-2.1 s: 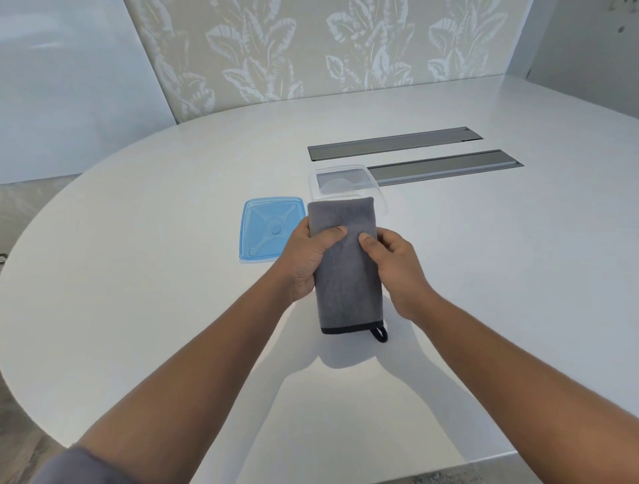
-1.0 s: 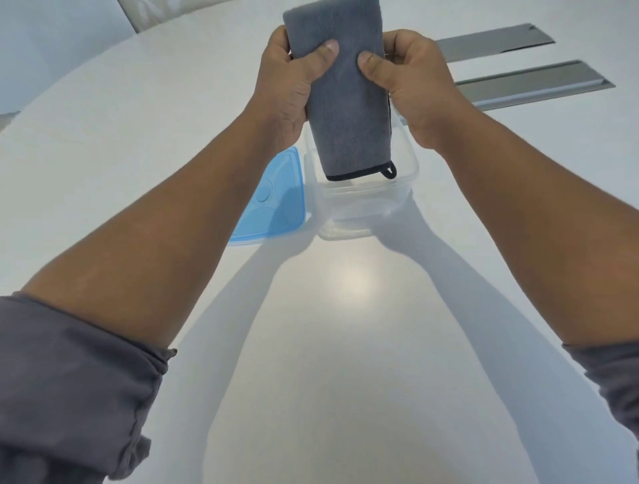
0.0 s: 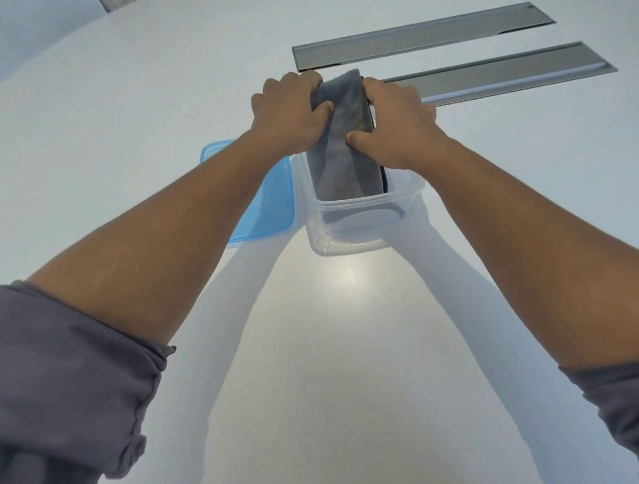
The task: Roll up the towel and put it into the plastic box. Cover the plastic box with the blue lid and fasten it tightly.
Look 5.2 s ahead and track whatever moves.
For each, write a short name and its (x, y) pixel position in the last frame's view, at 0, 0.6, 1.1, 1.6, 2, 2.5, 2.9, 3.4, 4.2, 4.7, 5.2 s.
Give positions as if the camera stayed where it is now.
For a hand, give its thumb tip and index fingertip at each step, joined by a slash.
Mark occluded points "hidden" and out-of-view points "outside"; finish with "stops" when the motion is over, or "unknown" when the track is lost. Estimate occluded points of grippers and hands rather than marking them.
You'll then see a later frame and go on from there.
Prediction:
grey towel: (344, 152) (352, 171) (354, 187) (353, 188) (354, 189) (362, 176) (364, 177) (338, 177) stops
blue plastic lid: (266, 197) (266, 197) (266, 197) (266, 197) (266, 197) (266, 197) (266, 197) (266, 197) (240, 182) (245, 120) (298, 104)
left hand: (324, 100)/(312, 100) (335, 143)/(345, 98) (368, 154)/(355, 108) (369, 167)/(359, 131) (370, 165)/(359, 121) (357, 199)/(361, 149) (355, 198)/(361, 153) (271, 120)/(280, 110) (281, 175)/(265, 176) (293, 53)/(257, 59) (289, 24)/(293, 40)
right hand: (348, 132)/(363, 103) (370, 135)/(370, 100) (386, 137)/(376, 98) (385, 136)/(374, 100) (386, 145)/(378, 113) (396, 132)/(389, 91) (401, 145)/(391, 108) (403, 145)/(392, 106) (392, 146)/(390, 111) (394, 147)/(384, 110) (376, 129)/(376, 111)

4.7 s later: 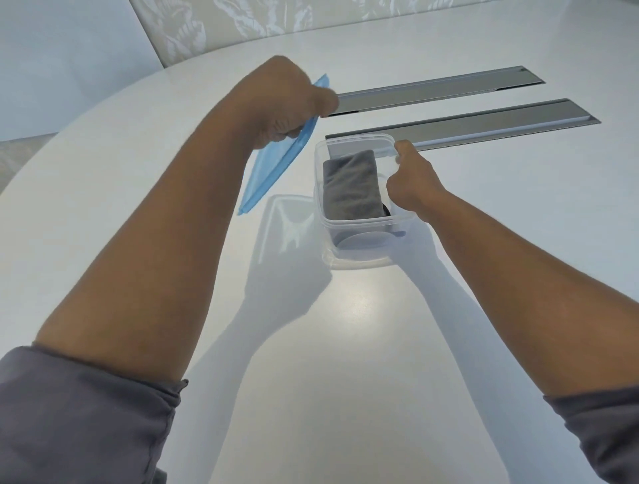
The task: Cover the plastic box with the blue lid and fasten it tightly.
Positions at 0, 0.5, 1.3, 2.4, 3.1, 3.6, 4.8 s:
blue plastic lid: (283, 152) (324, 141) (364, 155) (354, 181) (355, 182) stops
left hand: (322, 105)/(297, 109) (321, 86)/(324, 98) (320, 141)/(335, 125) (316, 165)/(326, 164) (324, 157)/(315, 147) (342, 154)/(322, 134) (311, 138)/(312, 152)
right hand: (400, 179)/(393, 149) (385, 163)/(386, 149) (387, 131)/(386, 131) (354, 163)/(372, 153) (357, 167)/(379, 150) (359, 167)/(390, 140) (358, 168)/(389, 140)

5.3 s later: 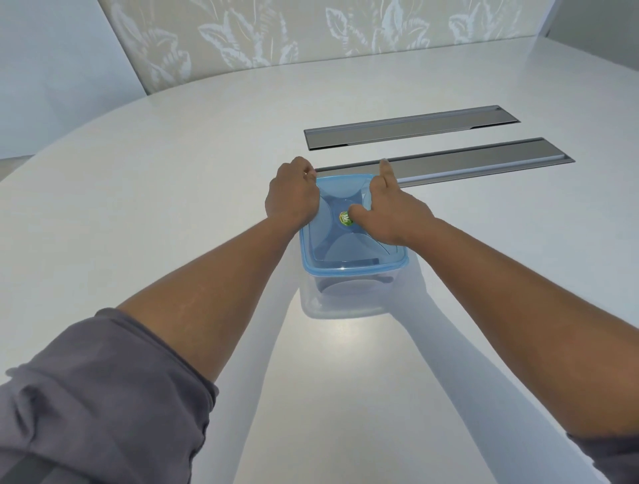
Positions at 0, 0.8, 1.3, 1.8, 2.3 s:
grey towel: (344, 240) (344, 240) (344, 240) (346, 240) (319, 245)
blue plastic lid: (348, 222) (350, 221) (351, 223) (347, 223) (320, 225)
clear plastic box: (351, 252) (351, 252) (351, 252) (351, 251) (324, 256)
left hand: (303, 172)/(310, 176) (337, 195)/(336, 201) (342, 212)/(343, 194) (308, 212)/(306, 191) (278, 223)/(293, 223)
right hand: (350, 209)/(373, 182) (347, 205)/(366, 177) (355, 202)/(368, 195) (387, 216)/(383, 207) (362, 226)/(353, 226)

